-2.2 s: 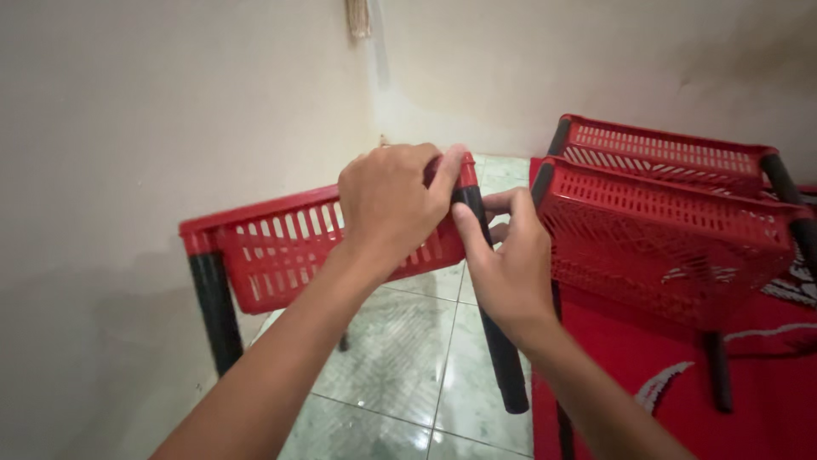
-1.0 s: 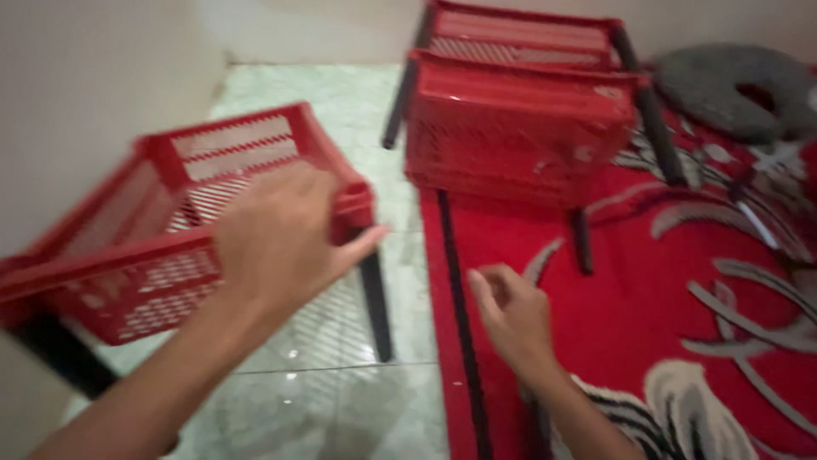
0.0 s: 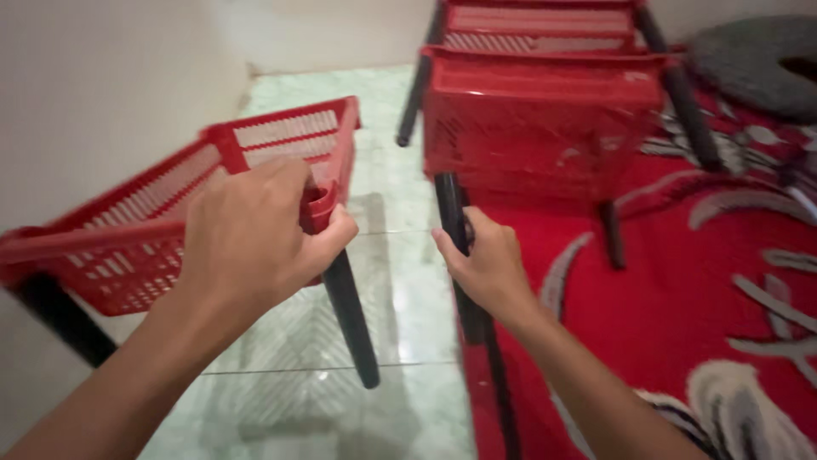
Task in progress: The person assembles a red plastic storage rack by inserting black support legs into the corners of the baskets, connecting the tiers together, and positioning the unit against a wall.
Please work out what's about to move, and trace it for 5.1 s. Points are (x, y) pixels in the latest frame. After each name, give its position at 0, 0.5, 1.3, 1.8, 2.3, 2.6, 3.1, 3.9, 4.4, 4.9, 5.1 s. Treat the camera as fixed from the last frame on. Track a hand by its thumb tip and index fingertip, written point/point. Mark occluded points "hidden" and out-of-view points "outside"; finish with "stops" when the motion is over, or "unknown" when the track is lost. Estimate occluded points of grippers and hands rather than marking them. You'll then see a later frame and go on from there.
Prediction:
red plastic basket: (192, 217) (171, 222) (198, 299) (173, 315) (165, 324) (174, 327) (173, 319) (157, 318) (215, 290) (232, 285) (231, 286)
black tube leg: (64, 319) (105, 397) (134, 450) (103, 428) hidden hidden hidden hidden hidden hidden hidden
black tube leg: (349, 313) outside outside outside outside outside outside outside hidden hidden hidden
black tube leg: (296, 235) (321, 268) (398, 382) stops
black tube leg: (460, 259) (397, 208) (386, 283) (378, 274) (384, 273) (385, 269) (379, 267) (416, 294) (390, 329) stops
left hand: (337, 215)/(296, 210) outside (44, 302)/(46, 284) (314, 180)/(314, 186) (315, 191)/(315, 194) (326, 193)/(313, 203) (316, 184)/(312, 200) (291, 171)/(287, 181) stops
right hand: (436, 231)/(459, 236) (376, 166)/(382, 177) (340, 240)/(335, 219) (329, 228)/(331, 206) (336, 222)/(336, 234) (338, 204)/(345, 222) (345, 238)/(364, 247) (395, 259)/(392, 278) (374, 319)/(372, 311) (371, 307)/(378, 311) (373, 304)/(376, 318)

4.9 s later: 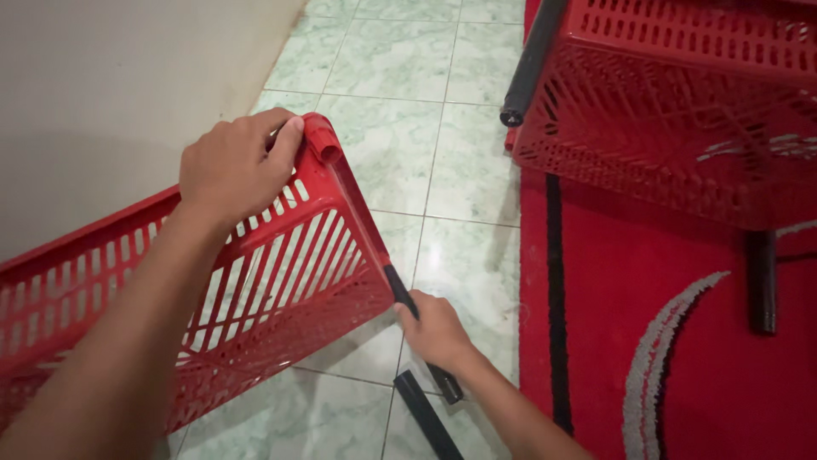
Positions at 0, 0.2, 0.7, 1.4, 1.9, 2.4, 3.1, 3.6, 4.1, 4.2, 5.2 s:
red plastic basket: (204, 287) (202, 289) (180, 297) (123, 325) (127, 333) (107, 330) (96, 335) (115, 334) (122, 328) (165, 306) (212, 8)
black tube leg: hidden hidden hidden hidden outside hidden hidden hidden hidden outside (75, 135)
black tube leg: hidden hidden hidden outside outside outside outside outside outside outside (75, 278)
black tube leg: (429, 418) (429, 418) (429, 418) (412, 413) (411, 438) (405, 307) (395, 268) (389, 274) (382, 269) (420, 278) (432, 101)
black tube leg: (423, 335) (421, 331) (421, 325) (434, 314) (434, 314) (434, 313) (440, 314) (442, 315) (439, 310) (452, 299) (466, 130)
left hand: (296, 125)/(294, 131) (291, 124)/(293, 131) (287, 125)/(287, 136) (295, 130)/(281, 142) (286, 152)/(295, 135) (282, 161)/(300, 133) (275, 174)/(296, 131) (280, 162)/(297, 135) (245, 181)/(239, 139) (178, 210)/(165, 181) (119, 28)/(94, 7)
right hand: (398, 307)/(406, 311) (400, 303)/(402, 318) (392, 326)/(414, 319) (397, 401)/(406, 394) (386, 381)/(410, 375) (332, 234)/(365, 238) (339, 183)/(344, 222) (320, 217)/(372, 209) (299, 201)/(338, 155) (291, 174)/(288, 114) (320, 25)/outside

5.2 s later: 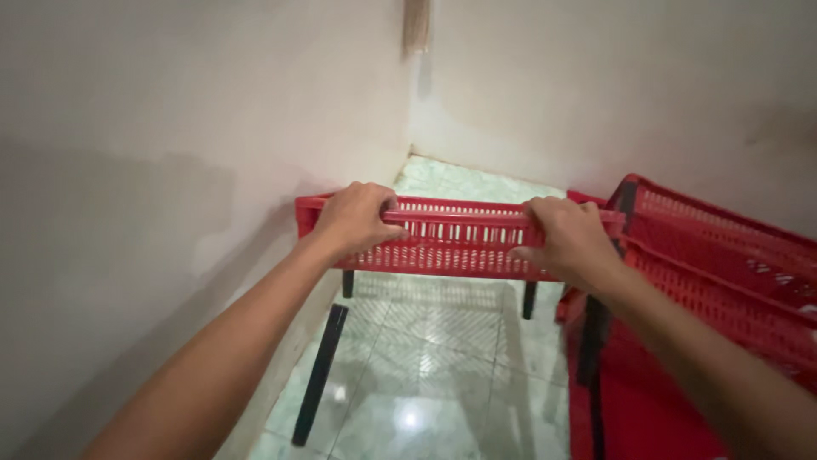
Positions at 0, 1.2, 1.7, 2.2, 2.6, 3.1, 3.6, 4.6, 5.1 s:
red plastic basket: (453, 236) (468, 170) (465, 167) (469, 168) (463, 185) (468, 196) (477, 207) (460, 205) (453, 200)
black tube leg: (347, 281) hidden hidden hidden (396, 169) hidden hidden hidden hidden
black tube leg: (320, 374) (347, 226) (342, 208) (368, 208) (371, 215) (376, 213) (388, 225) hidden hidden
black tube leg: (591, 335) (553, 276) (545, 269) (532, 259) (518, 269) (526, 271) (528, 267) hidden hidden
black tube leg: (529, 299) (470, 270) (470, 270) (470, 270) (470, 270) (470, 270) (470, 270) (470, 270) (443, 270)
left hand: (403, 235)/(389, 219) (361, 239)/(357, 224) (362, 196)/(358, 193) (371, 186)/(371, 181) (361, 188)/(368, 193) (350, 183)/(367, 190) (417, 153)/(416, 163) (411, 171)/(406, 162) (421, 170)/(414, 160)
right hand: (510, 259)/(528, 232) (519, 209)/(536, 182) (516, 208)/(533, 183) (511, 210)/(522, 189) (500, 229)/(506, 213) (525, 240)/(512, 220) (531, 264)/(519, 232) (457, 225)/(457, 229) (458, 246)/(456, 251)

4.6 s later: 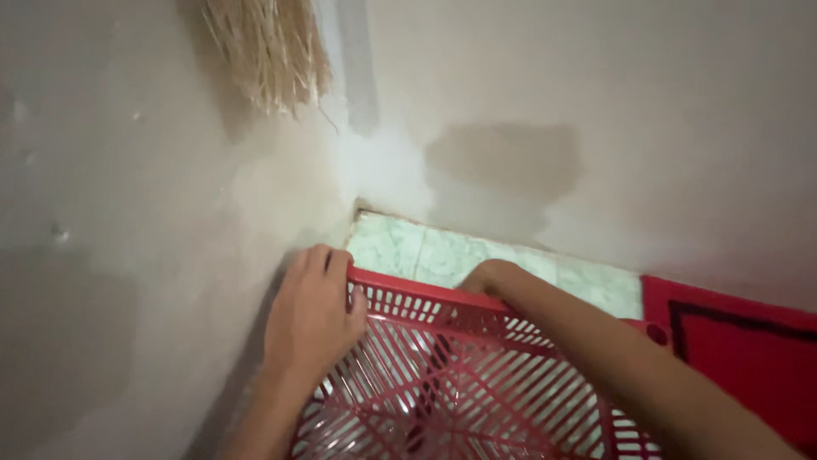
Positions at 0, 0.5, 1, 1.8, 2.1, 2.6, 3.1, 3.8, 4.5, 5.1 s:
red plastic basket: (479, 383) (459, 340) (472, 355) (493, 372) (498, 372) (528, 392) (548, 399) (571, 407) (561, 418) (560, 449)
black tube leg: hidden hidden hidden (396, 312) (383, 320) hidden hidden hidden hidden (286, 309)
black tube leg: (429, 390) (437, 345) (561, 149) (712, 223) (718, 229) (771, 217) (686, 234) (659, 269) (655, 276) (663, 332)
left hand: (356, 290)/(344, 265) (382, 271)/(364, 244) (381, 271)/(360, 242) (580, 242)/(571, 198) (573, 221)/(551, 204) (588, 206)/(573, 191) (555, 203)/(542, 189) (564, 275)/(554, 254) (535, 301)/(518, 287) (559, 334)/(554, 337)
right hand: (463, 305)/(461, 305) (465, 332)/(460, 328) (542, 233)/(525, 211) (649, 283)/(669, 226) (650, 346)/(654, 331) (705, 381)/(704, 361) (724, 398)/(718, 365) (718, 384)/(711, 353) (706, 458)/(695, 407) outside

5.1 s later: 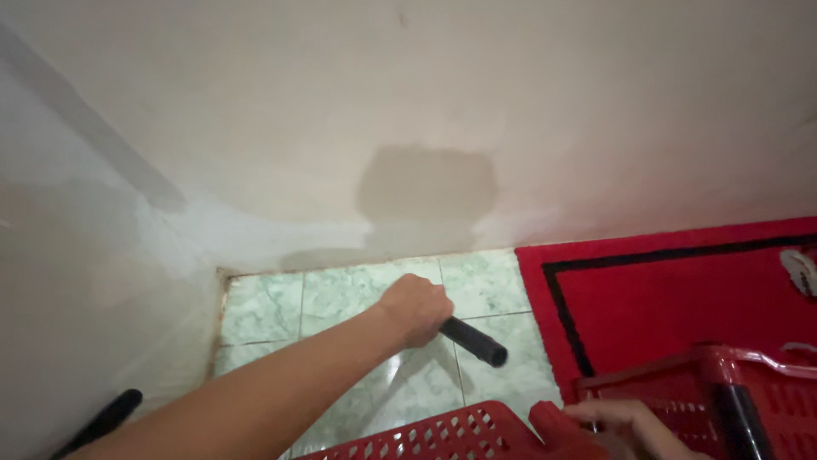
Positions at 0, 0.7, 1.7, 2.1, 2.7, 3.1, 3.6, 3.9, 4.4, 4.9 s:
red plastic basket: (434, 441) (424, 426) (403, 421) (418, 417) (416, 413) (400, 409) (333, 431) (321, 449) (328, 443) (327, 406)
black tube leg: (102, 423) (129, 397) (139, 388) (113, 409) (117, 408) (100, 416) (147, 410) (168, 407) (174, 398) (163, 388)
black tube leg: (453, 330) (470, 331) (445, 286) (486, 297) (481, 312) (492, 332) (478, 339) (470, 344) (454, 352) (443, 326)
left hand: (425, 321)/(422, 325) (431, 317)/(428, 321) (466, 280)/(434, 312) (497, 287)/(485, 315) (493, 296)/(471, 315) (499, 308)/(459, 333) (474, 248)/(455, 256) (170, 319)/(145, 272) (129, 407)/(80, 348) (101, 403)/(72, 345)
right hand: (608, 442)/(590, 410) (562, 433)/(553, 370) (534, 425)/(537, 359) (540, 413)/(545, 357) (532, 404)/(535, 331) (521, 386)/(520, 319) (495, 334)/(507, 315) (472, 304)/(502, 293) (521, 350)/(538, 325) (514, 317)/(518, 277)

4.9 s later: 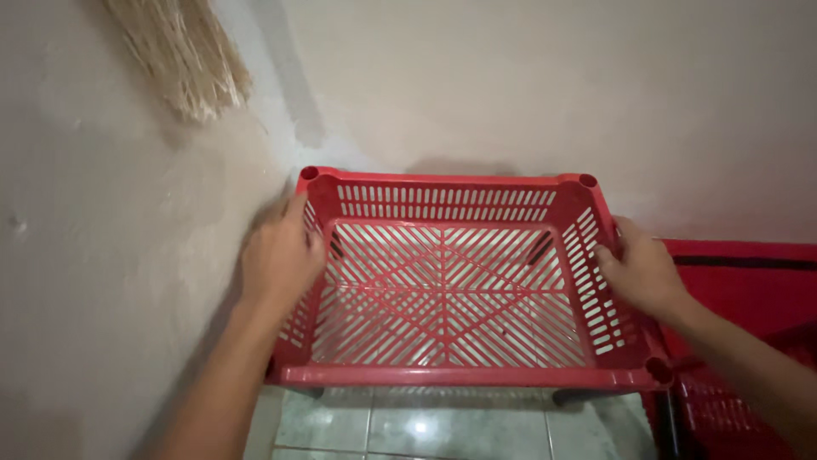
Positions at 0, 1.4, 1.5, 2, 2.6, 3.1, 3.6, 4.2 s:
red plastic basket: (447, 281) (453, 283) (453, 281) (454, 283) (448, 258) (440, 263) (433, 254) (450, 266)
black tube leg: (336, 244) (353, 258) (354, 256) (347, 257) (354, 231) (341, 238) (331, 235) (344, 254)
black tube leg: hidden (319, 379) (319, 380) (308, 381) (315, 349) (301, 357) (285, 351) (322, 381)
black tube leg: (574, 396) (590, 399) (592, 398) (591, 406) (585, 370) (575, 374) (575, 364) (581, 387)
black tube leg: (539, 248) (545, 268) (545, 264) (546, 263) (545, 238) (533, 243) (533, 238) (544, 254)
left hand: (312, 232)/(303, 191) (347, 275)/(329, 211) (345, 279)/(331, 214) (344, 278)/(328, 215) (336, 387)/(295, 370) (320, 353)/(301, 364) (356, 361)/(347, 375) (341, 303)/(311, 246)
right hand: (598, 249)/(605, 223) (597, 255)/(604, 213) (597, 251)/(606, 208) (589, 248)/(616, 215) (646, 290)/(585, 287) (632, 299)/(582, 298) (649, 268)/(607, 258) (553, 308)/(620, 254)

